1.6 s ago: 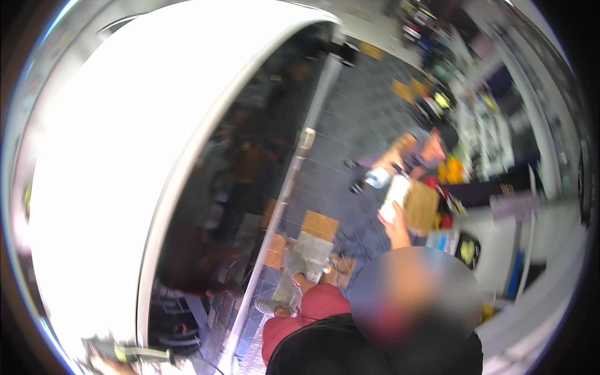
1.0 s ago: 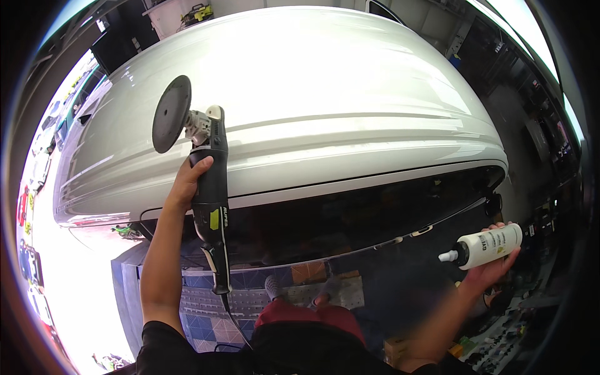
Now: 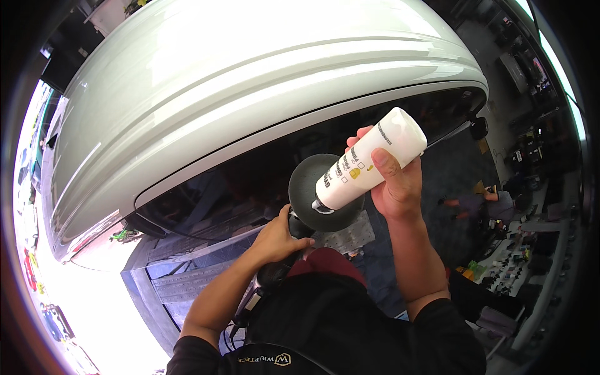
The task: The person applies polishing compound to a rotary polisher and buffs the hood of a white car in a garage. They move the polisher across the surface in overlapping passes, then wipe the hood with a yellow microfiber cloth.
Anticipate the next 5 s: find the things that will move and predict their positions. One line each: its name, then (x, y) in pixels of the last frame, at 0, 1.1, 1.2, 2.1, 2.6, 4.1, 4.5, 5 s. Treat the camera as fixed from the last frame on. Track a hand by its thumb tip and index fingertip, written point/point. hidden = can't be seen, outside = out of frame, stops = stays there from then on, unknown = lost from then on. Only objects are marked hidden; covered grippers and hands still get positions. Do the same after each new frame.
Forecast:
black rotary polisher: (289, 246) (289, 254) (290, 254) (279, 254) (275, 252) (136, 202) (119, 188) (100, 128)
white polishing compound bottle: (367, 161) (400, 216) (389, 227) (349, 243) stops
left hand: (312, 244)/(289, 206) (307, 262)/(299, 224) (307, 262)/(299, 226) (286, 260)/(268, 253) (281, 258)/(267, 250) (128, 199)/(128, 184) (103, 187)/(119, 170) (107, 181)/(109, 169)
right hand: (380, 149)/(375, 123) (429, 209)/(422, 201) (421, 219)/(409, 213) (352, 239)/(352, 241) (359, 236)/(359, 245) (330, 291)/(335, 276) (201, 288)/(193, 270) (134, 219)/(141, 201)

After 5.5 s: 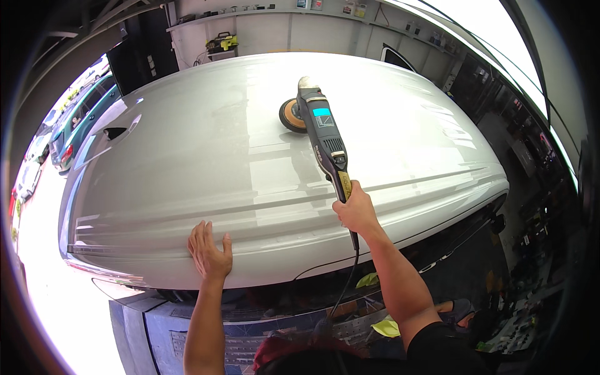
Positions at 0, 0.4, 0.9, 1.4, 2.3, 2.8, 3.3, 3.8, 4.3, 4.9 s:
black rotary polisher: (322, 129) (269, 124) (212, 185) (306, 191) (127, 253) (143, 223) (187, 201) (141, 204) (138, 205) (229, 184)
left hand: (225, 237)/(208, 224) (235, 235)/(217, 221) (203, 251)/(191, 237) (203, 254)/(192, 241) (114, 248)/(132, 244) (125, 176)/(124, 168) (174, 151)/(174, 144) (126, 162)/(128, 153) (124, 161)/(126, 155) (210, 131)/(211, 125)
right hand: (336, 202)/(343, 193) (292, 189)/(299, 179) (252, 266)/(265, 244) (308, 285)/(320, 266) (159, 318)/(172, 300) (170, 286)/(182, 264) (199, 268)/(224, 258) (154, 262)/(175, 250) (164, 279)/(170, 246) (271, 277)/(279, 236)

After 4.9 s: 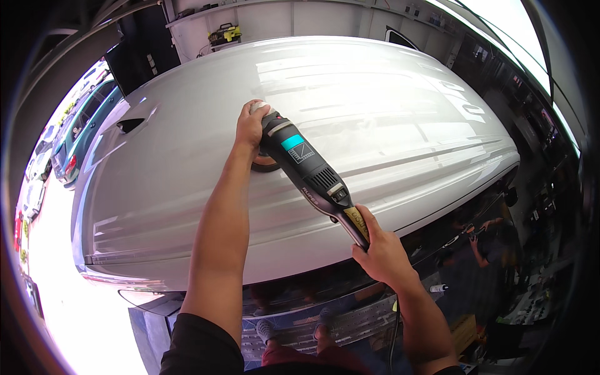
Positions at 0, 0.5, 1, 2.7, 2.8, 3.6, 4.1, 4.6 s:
black rotary polisher: (300, 157) (386, 147) (230, 173) (329, 110) (329, 108) (293, 66) (276, 56) (250, 65)
left hand: (267, 105)/(264, 101) (358, 96)/(348, 90) (200, 120)/(200, 115) (274, 221)/(255, 202) (272, 221)/(252, 203) (227, 196)/(212, 180) (265, 56)/(253, 50) (241, 52)/(228, 52)
right hand: (356, 249)/(361, 205) (421, 233)/(427, 196) (292, 260)/(291, 213) (381, 183)/(381, 146) (380, 181)/(380, 145) (337, 104)/(330, 84) (320, 84)/(313, 68) (289, 85)/(281, 73)

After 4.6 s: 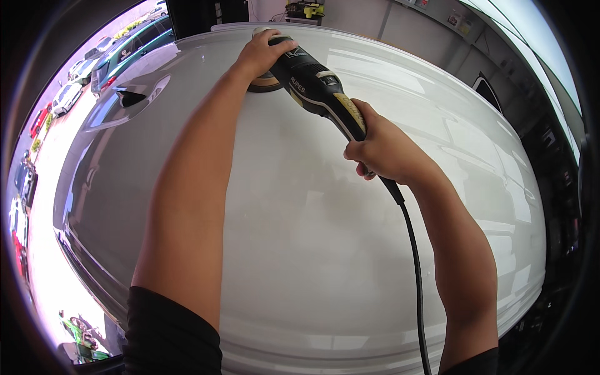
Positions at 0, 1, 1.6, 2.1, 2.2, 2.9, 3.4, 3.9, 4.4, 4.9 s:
black rotary polisher: (302, 73) (321, 77) (301, 77) (411, 107) (417, 111) (203, 93) (338, 102) (398, 133) (212, 98) (333, 127)
left hand: (297, 43)/(279, 34) (306, 45)/(298, 34) (279, 36)/(275, 34) (405, 67)/(385, 55) (414, 73)/(392, 59) (185, 57)/(192, 52) (323, 54)/(312, 46) (380, 68)/(374, 64) (200, 50)/(211, 61) (306, 57)/(306, 54)
right hand: (353, 153)/(350, 113) (371, 172)/(372, 126) (359, 163)/(356, 127) (459, 191)/(456, 171) (464, 199)/(462, 175) (232, 170)/(243, 138) (399, 210)/(390, 180) (439, 250)/(439, 215) (237, 189)/(250, 161) (390, 252)/(381, 218)

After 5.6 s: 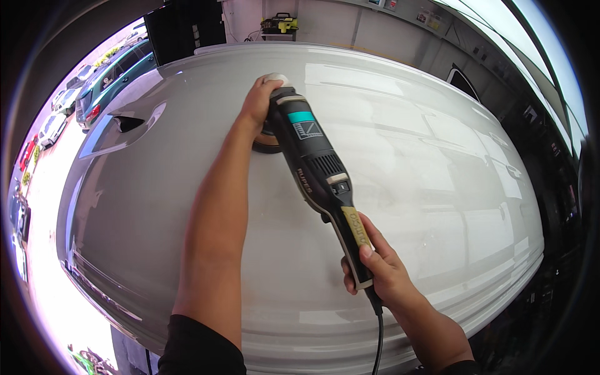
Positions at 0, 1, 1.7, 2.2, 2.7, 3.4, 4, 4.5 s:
black rotary polisher: (307, 142) (413, 184) (239, 172) (418, 199) (367, 189) (362, 210) (391, 208) (280, 210)
left hand: (279, 81)/(280, 79) (394, 110)/(393, 109) (204, 102)/(220, 115) (397, 114)/(393, 114) (332, 101)/(332, 101) (317, 117)/(324, 117) (344, 114)/(351, 118) (225, 124)/(241, 124)
right hand: (362, 243)/(354, 216) (433, 294)/(422, 265) (317, 316)/(319, 258) (438, 323)/(441, 289) (416, 314)/(406, 282) (421, 328)/(405, 293) (446, 326)/(436, 289) (375, 331)/(355, 291)

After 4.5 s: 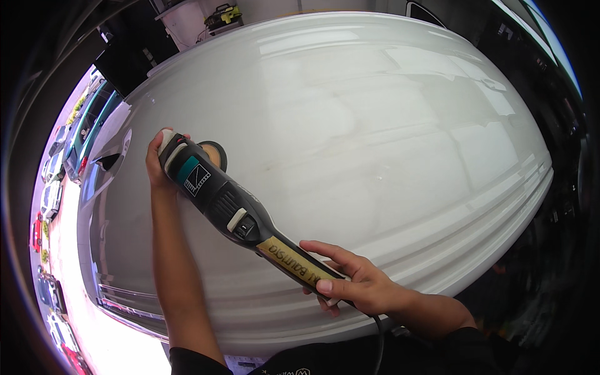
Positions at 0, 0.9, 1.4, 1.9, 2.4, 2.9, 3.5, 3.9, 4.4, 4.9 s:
black rotary polisher: (206, 187) (281, 117) (176, 178) (345, 120) (261, 111) (156, 171) (389, 127) (280, 157) (161, 191) (340, 182)
left hand: (159, 136)/(172, 130) (239, 63)/(251, 67) (140, 136)/(152, 135) (288, 58)/(294, 64) (210, 72)/(216, 72) (119, 149)/(128, 147) (335, 61)/(335, 67) (216, 98)/(225, 98) (117, 164)/(124, 159) (262, 108)/(265, 109)
right hand: (316, 283)/(301, 244) (380, 213)/(361, 190) (265, 255)/(265, 231) (428, 224)/(431, 177) (353, 185)/(338, 129) (242, 207)/(207, 170) (453, 235)/(461, 181) (379, 255)/(372, 190) (253, 247)/(217, 197) (421, 275)/(426, 219)

